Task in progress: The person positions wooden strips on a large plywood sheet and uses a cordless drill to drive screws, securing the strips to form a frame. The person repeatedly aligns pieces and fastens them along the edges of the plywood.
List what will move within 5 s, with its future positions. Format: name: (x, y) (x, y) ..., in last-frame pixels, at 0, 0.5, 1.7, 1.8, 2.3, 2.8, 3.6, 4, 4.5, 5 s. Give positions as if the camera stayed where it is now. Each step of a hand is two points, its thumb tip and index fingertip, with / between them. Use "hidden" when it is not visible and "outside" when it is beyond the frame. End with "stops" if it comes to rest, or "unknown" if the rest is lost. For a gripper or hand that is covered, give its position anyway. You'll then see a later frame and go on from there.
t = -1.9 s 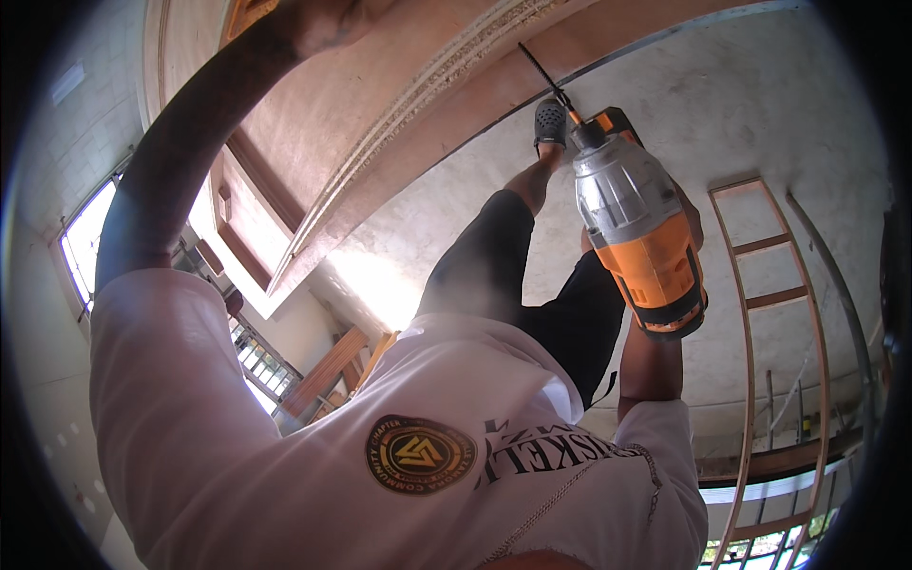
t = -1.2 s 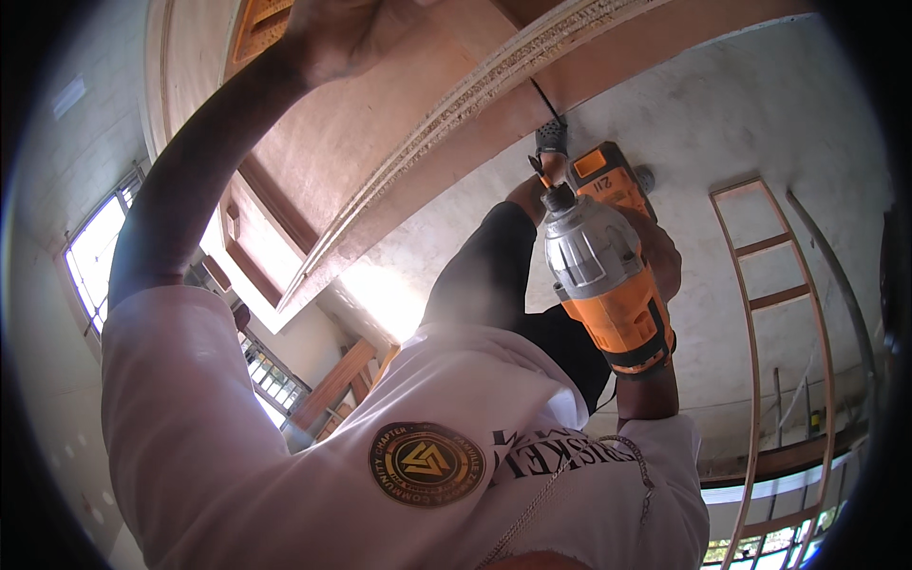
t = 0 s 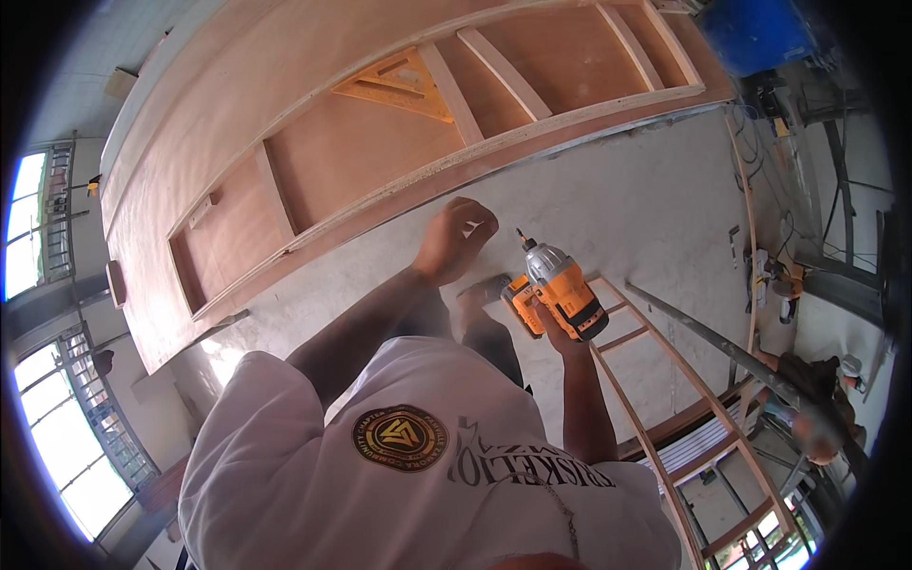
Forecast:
orange cordless impact driver: (563, 291) (560, 278) (527, 263) (517, 256) (513, 245) (516, 243) (518, 244) (518, 259) (523, 255) (522, 264)
orange speed square: (400, 85) (400, 85) (400, 85) (400, 85) (400, 85) (400, 85) (400, 85) (400, 85) (406, 98) (407, 105)
long black screw: (489, 194) (487, 229) (484, 178) (481, 172) (479, 163) (482, 163) (482, 166) (481, 181) (487, 180) (486, 186)
left hand: (490, 224)/(491, 217) (474, 229)/(486, 231) (488, 184)/(500, 195) (486, 178)/(499, 190) (486, 171)/(494, 183) (488, 173)/(494, 182) (485, 183)/(486, 198) (444, 113)/(465, 88) (393, 50)/(386, 27) (397, 43)/(389, 28)
right hand: (534, 303)/(543, 289) (526, 300)/(532, 282) (509, 259)/(509, 237) (508, 251)/(502, 230) (516, 228)/(492, 213) (526, 219)/(495, 207) (518, 228)/(498, 217) (508, 241)/(499, 233) (498, 249)/(507, 228) (505, 245)/(502, 237)

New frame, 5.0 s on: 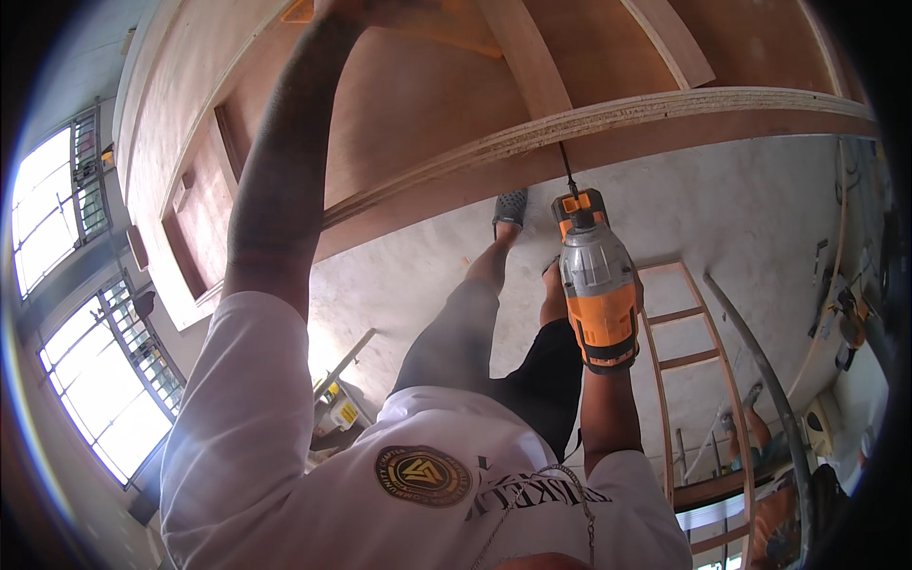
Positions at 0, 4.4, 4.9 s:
orange cordless impact driver: (598, 292) (597, 277) (593, 273)
right hand: (580, 263)/(578, 241) (540, 258)/(581, 212) (540, 262)/(576, 218)

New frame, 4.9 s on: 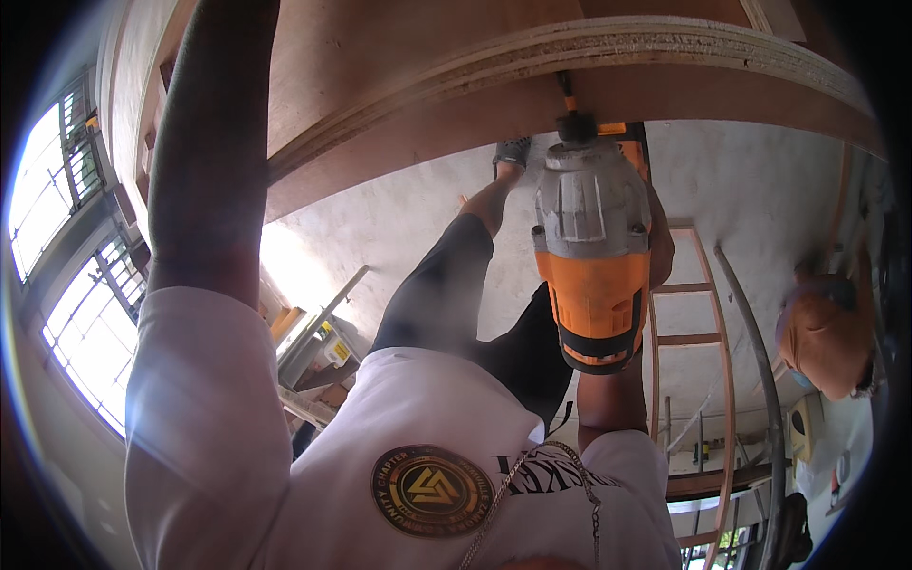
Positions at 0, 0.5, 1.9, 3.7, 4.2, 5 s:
orange cordless impact driver: (594, 254) (586, 268) (559, 230) (601, 347) (622, 343) (614, 347)
right hand: (528, 229)/(580, 179) (539, 232)/(587, 186) (558, 222)/(573, 179) (584, 355)/(591, 346) (605, 350)/(613, 345) (597, 361)/(607, 349)

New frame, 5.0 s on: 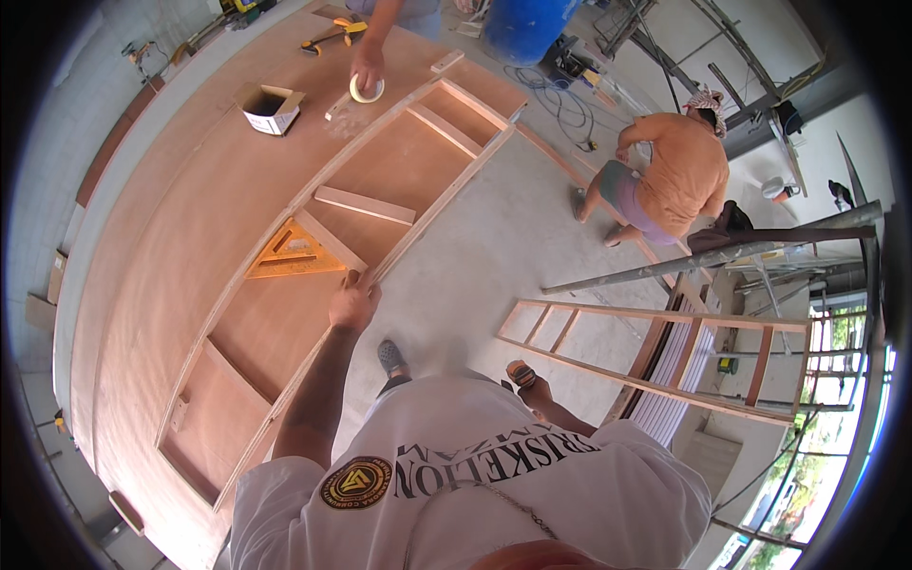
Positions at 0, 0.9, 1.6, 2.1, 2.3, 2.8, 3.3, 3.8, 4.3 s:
orange cordless impact driver: (522, 375) (516, 382) (527, 352) hidden hidden hidden hidden hidden (312, 507)
short wooden strip: (339, 105) (339, 105) (332, 94) (320, 112) (219, 291) (282, 559) outside outside (124, 527)
left hand: (376, 288)/(373, 271) (375, 288)/(373, 272) (360, 108)/(327, 101) (359, 160)/(339, 153) (289, 301)/(273, 305) (322, 523)/(322, 525) (262, 565)/(261, 569) outside (136, 519)/(137, 521)
right hand: (523, 389)/(522, 381) (515, 398)/(515, 390) (519, 364)/(523, 361) (518, 256)/(520, 252) (480, 243)/(481, 238) (383, 349)/(381, 344) (331, 406)/(330, 400) (282, 442)/(282, 436) (299, 500)/(303, 495)

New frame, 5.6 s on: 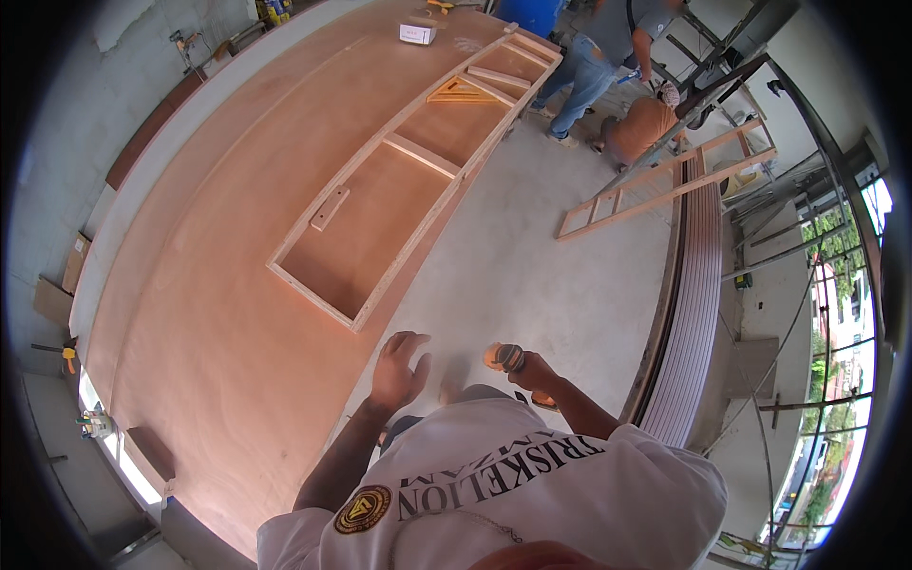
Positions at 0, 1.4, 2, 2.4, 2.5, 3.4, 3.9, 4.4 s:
orange cordless impact driver: (506, 358) (601, 213) (603, 165) (609, 149) (613, 147) (606, 150) (621, 156) (618, 153)
orange speed square: (459, 93) (450, 107) (447, 72) (508, 60) stops
left hand: (427, 356)/(427, 338) (425, 110)/(417, 108) (421, 69)/(421, 67) (488, 60)/(485, 57) (497, 60)/(493, 54) (510, 70)/(507, 61) (395, 40)/(390, 43) (378, 52)/(375, 54)
right hand: (512, 374)/(510, 364) (602, 221)/(602, 221) (606, 170)/(606, 171) (612, 155)/(612, 157) (614, 154)/(615, 155) (608, 157)/(607, 156) (615, 164)/(615, 164) (618, 159)/(619, 161)

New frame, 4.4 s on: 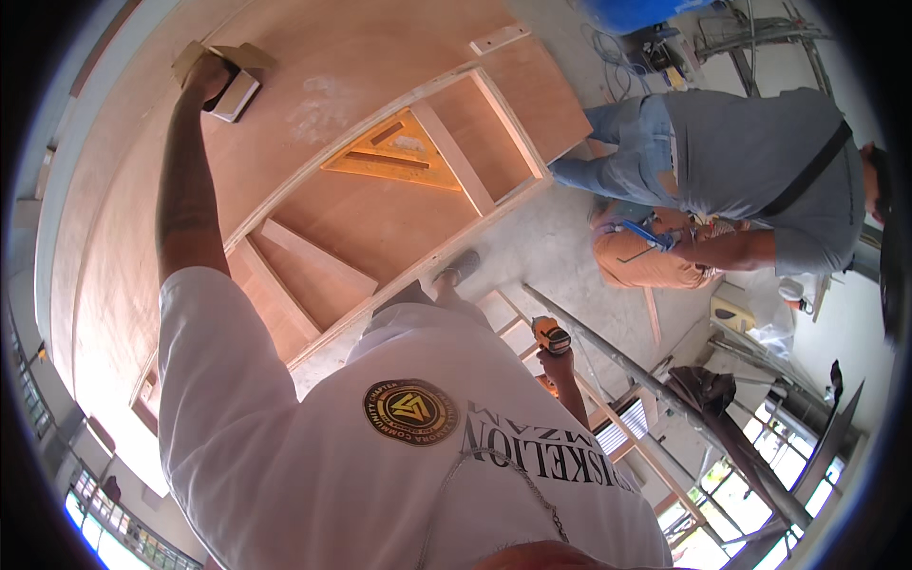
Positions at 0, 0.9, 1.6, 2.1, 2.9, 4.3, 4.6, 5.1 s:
orange cordless impact driver: (551, 338) (552, 326) (569, 332) (585, 331) (580, 326) (544, 272) (551, 286) (544, 296)
long black screw: hidden hidden hidden (555, 297) (547, 309) (480, 202) (490, 213) (486, 227)
left hand: (221, 71)/(223, 68) (471, 258)/(473, 250) (515, 284)/(519, 279) (553, 293)/(553, 294) (541, 302)/(538, 305) (423, 201)/(423, 167) (394, 174)/(402, 150) (407, 158)/(442, 115)
right hand: (539, 352)/(543, 349) (542, 345)/(551, 323) (552, 350)/(562, 333) (561, 347)/(567, 334) (552, 342)/(557, 325) (505, 300)/(506, 251) (510, 309)/(514, 263) (505, 316)/(510, 279)

